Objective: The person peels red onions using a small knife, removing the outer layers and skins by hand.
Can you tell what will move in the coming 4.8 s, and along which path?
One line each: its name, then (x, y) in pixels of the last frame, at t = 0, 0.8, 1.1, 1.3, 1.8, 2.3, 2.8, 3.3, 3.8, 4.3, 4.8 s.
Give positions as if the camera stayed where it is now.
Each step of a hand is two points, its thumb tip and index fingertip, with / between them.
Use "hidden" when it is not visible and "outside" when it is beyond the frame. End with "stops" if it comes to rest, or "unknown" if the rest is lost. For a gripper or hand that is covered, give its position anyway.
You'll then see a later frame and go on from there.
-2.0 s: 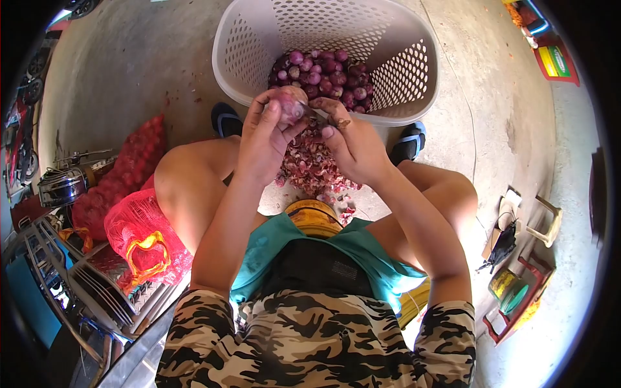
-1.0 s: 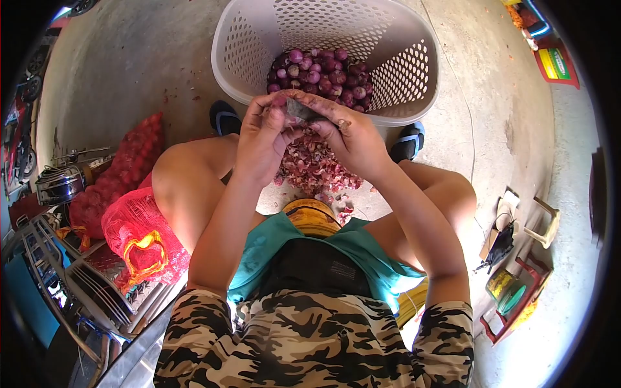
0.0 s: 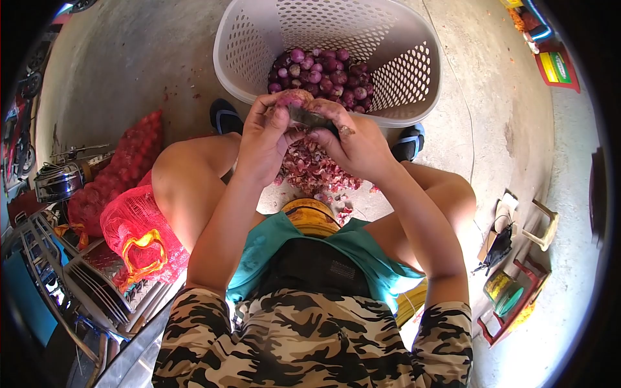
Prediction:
small knife: (315, 119) (319, 121) (317, 117) (328, 108) (317, 120) (319, 116) (327, 105) (331, 100) (323, 119) (327, 113) (329, 122)
left hand: (272, 107)/(285, 95) (275, 110)/(286, 94) (277, 112)/(288, 98) (275, 111)/(285, 97) (270, 110)/(287, 97) (274, 110)/(286, 97) (279, 112)/(289, 95) (282, 114)/(287, 91) (291, 120)/(286, 94) (292, 123)/(287, 93) (293, 126)/(283, 89)
right hand: (315, 138)/(314, 106) (316, 137)/(315, 103) (316, 133)/(311, 101) (322, 125)/(323, 89) (319, 138)/(314, 106) (317, 131)/(312, 101) (325, 115)/(321, 90) (331, 116)/(327, 91) (325, 136)/(320, 99) (328, 127)/(319, 100) (330, 134)/(324, 95)

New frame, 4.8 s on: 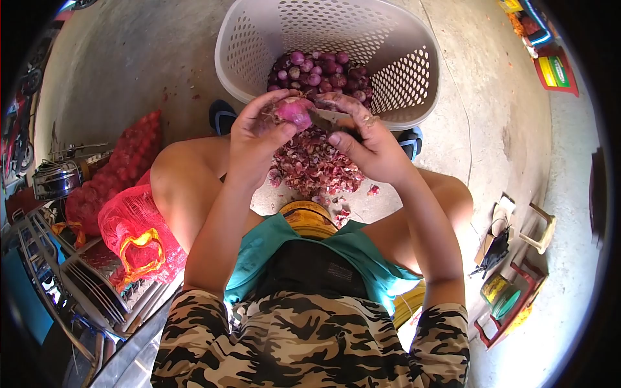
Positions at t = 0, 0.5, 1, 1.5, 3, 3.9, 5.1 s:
red onion: (293, 113) (292, 109) (295, 112) (296, 113) (308, 128) (305, 125) (305, 116)
small knife: (329, 124) (318, 130) (328, 115) (325, 124) (338, 120) (332, 140) (327, 133)
left hand: (293, 127)/(284, 91) (300, 134)/(277, 95) (299, 136)/(277, 98) (304, 139)/(282, 100) (304, 143)/(300, 104) (293, 135)/(292, 105) (311, 137)/(294, 98)
right hand: (330, 135)/(325, 97) (314, 146)/(321, 99) (328, 123)/(320, 98) (329, 128)/(326, 127) (336, 129)/(344, 124) (322, 159)/(336, 136) (318, 145)/(315, 136)

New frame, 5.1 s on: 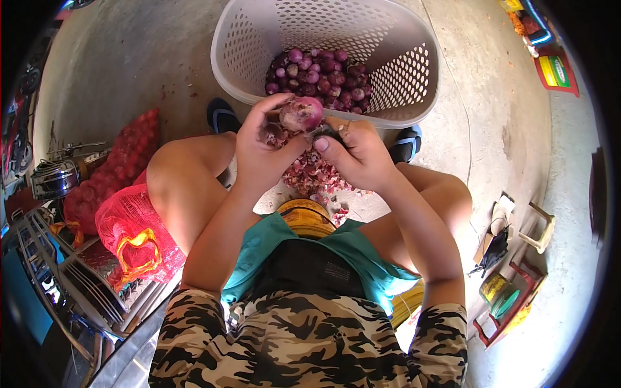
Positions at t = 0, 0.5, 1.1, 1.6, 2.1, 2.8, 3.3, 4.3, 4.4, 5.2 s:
red onion: (302, 114) (307, 125) (306, 122) (306, 122) (306, 122) (310, 126) (301, 123) (298, 128) (301, 127) (280, 109)
small knife: (324, 132) (337, 118) (338, 112) (337, 102) (336, 103) (333, 107) (327, 118) (327, 116) (330, 109) (333, 132)
left hand: (308, 136)/(290, 96) (307, 144)/(304, 102) (294, 124)/(293, 100) (291, 120)/(291, 102) (294, 122)/(293, 102) (297, 129)/(296, 104) (284, 115)/(291, 98) (316, 149)/(305, 105) (313, 145)/(304, 101) (277, 124)/(273, 87)
right hand: (315, 144)/(311, 134) (331, 130)/(327, 129) (341, 123)/(351, 100) (336, 115)/(350, 99) (334, 118)/(347, 101) (332, 122)/(341, 105) (325, 132)/(334, 113) (317, 130)/(328, 113) (320, 126)/(331, 109) (326, 142)/(326, 131)

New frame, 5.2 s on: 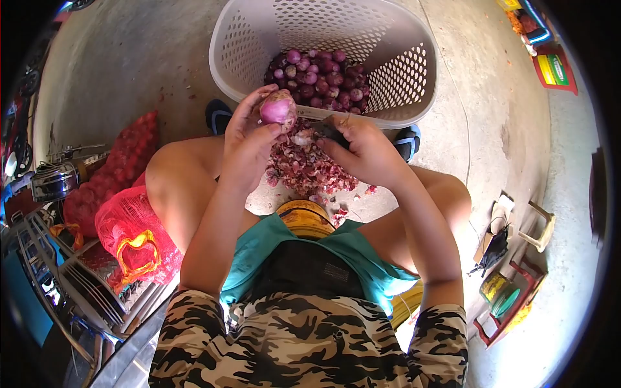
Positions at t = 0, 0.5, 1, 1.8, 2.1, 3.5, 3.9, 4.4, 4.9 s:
red onion: (278, 111) (296, 127) (298, 132) (299, 131) (299, 131) (296, 119) (292, 122) (300, 131) (300, 130)
left hand: (274, 125)/(271, 88) (284, 133)/(295, 102) (289, 136)/(300, 108) (291, 139)/(301, 106) (291, 139)/(299, 106) (287, 133)/(285, 98) (282, 127)/(283, 99) (287, 136)/(297, 109) (286, 131)/(296, 108)
right hand: (324, 143)/(323, 132) (318, 142)/(332, 129) (314, 141)/(309, 126) (319, 139)/(313, 120) (318, 139)/(312, 120) (305, 150)/(320, 138) (312, 154)/(328, 132) (314, 145)/(319, 126) (309, 139)/(313, 121)

